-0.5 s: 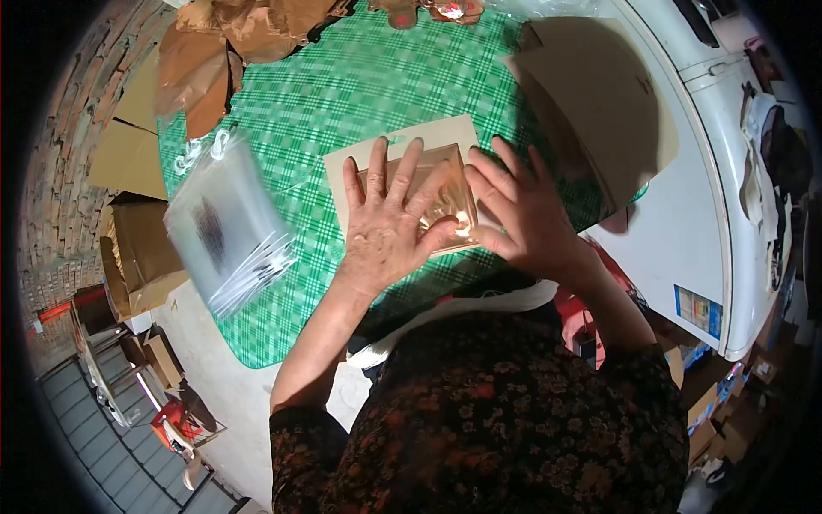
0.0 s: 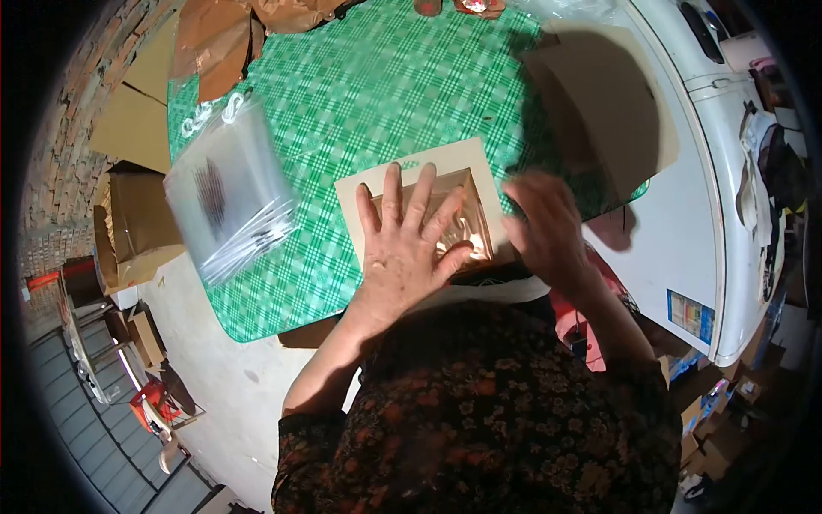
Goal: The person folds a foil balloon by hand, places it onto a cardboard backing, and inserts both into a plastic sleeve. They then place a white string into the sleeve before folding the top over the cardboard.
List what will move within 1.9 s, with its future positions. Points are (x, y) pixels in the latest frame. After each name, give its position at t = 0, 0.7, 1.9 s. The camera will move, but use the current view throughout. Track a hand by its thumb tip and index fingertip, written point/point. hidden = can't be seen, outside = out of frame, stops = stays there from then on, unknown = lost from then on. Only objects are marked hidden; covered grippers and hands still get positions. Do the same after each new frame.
folded copper foil balloon: (439, 227) (444, 248) (430, 248)
cardboard backing card: (421, 216) (428, 244) (423, 237)
left hand: (468, 249)/(458, 190) (455, 253)/(454, 208) (233, 212)/(199, 186)
right hand: (509, 217)/(510, 188) (463, 273)/(460, 231) (460, 259)/(471, 276)

